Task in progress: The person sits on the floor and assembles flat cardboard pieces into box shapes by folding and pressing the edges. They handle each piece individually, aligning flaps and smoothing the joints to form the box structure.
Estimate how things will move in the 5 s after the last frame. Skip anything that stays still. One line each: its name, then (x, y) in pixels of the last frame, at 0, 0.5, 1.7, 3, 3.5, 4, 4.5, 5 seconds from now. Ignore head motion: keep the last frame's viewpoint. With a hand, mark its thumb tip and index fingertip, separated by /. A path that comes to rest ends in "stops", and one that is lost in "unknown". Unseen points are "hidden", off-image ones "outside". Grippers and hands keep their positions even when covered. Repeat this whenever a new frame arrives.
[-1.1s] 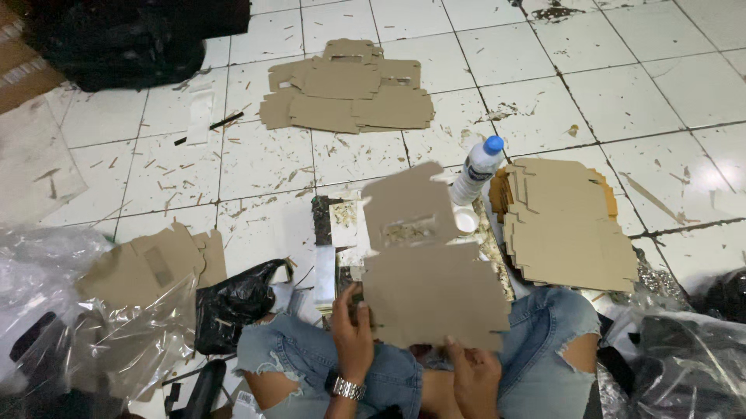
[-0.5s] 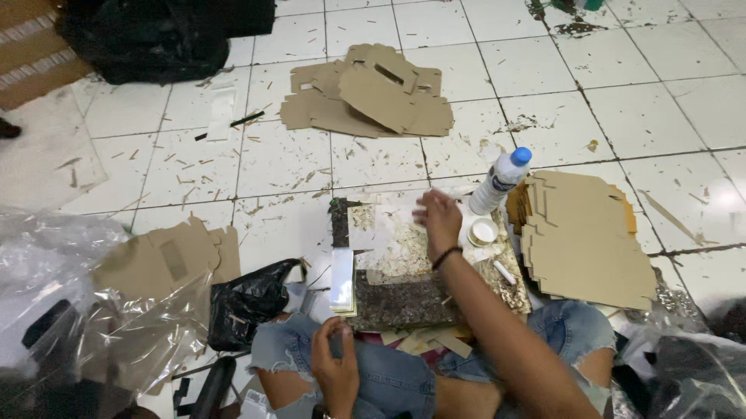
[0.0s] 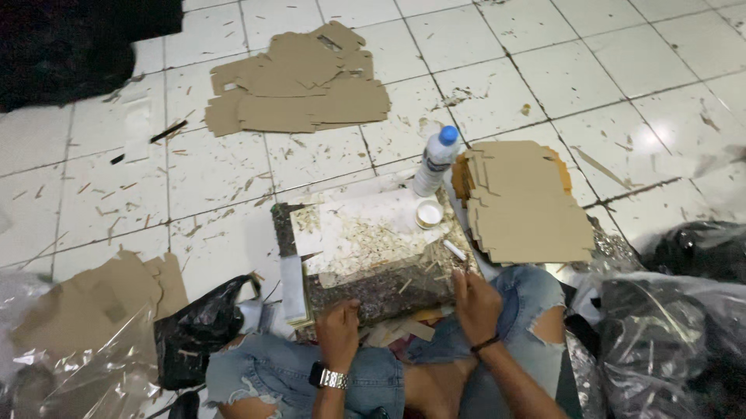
die-cut cardboard box blank: (527, 203) (527, 203) (524, 202) (496, 328) (392, 315) (403, 340) (406, 360) (312, 366)
small cardboard cutout strip: hidden hidden hidden hidden hidden hidden (396, 330) (390, 291)
left hand: (355, 301)/(356, 326) (366, 312)/(365, 335) (360, 323)/(353, 346) (393, 323)/(420, 313) (342, 308)/(339, 324) (367, 319)/(358, 313) (370, 332)/(363, 312) (354, 308)/(361, 303)
right hand: (458, 275)/(465, 294) (496, 265)/(504, 230) (490, 260)/(483, 243) outside (473, 333)/(435, 316) (439, 312)/(434, 314) (421, 319)/(424, 328) (392, 351)/(374, 347)

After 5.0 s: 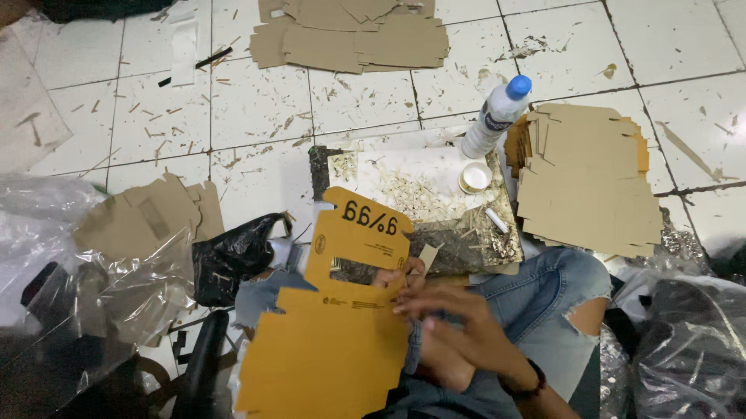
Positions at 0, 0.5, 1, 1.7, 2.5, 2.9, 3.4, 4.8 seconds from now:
die-cut cardboard box blank: (336, 314) (358, 310) (421, 304) (427, 272) (423, 248) stops
small white glue applicator: (497, 220) (497, 220) (497, 220) (497, 220) (497, 220) (497, 220) (497, 220) (489, 172)
small cardboard cutout strip: (427, 257) (413, 300) hidden hidden hidden hidden hidden hidden
left hand: (383, 267)/(392, 263) (367, 270)/(377, 268) (375, 259)/(365, 250) (386, 241)/(364, 236) (386, 228)/(357, 197) (409, 254)/(389, 223) (409, 256)/(391, 223) (394, 237)/(384, 213)
right hand: (421, 319)/(402, 311) (433, 319)/(431, 304) (480, 274)/(464, 269) (527, 261)/(520, 274) (484, 248)/(477, 248) (485, 242)/(478, 246) (435, 248)/(452, 231) (486, 174)/(490, 169)

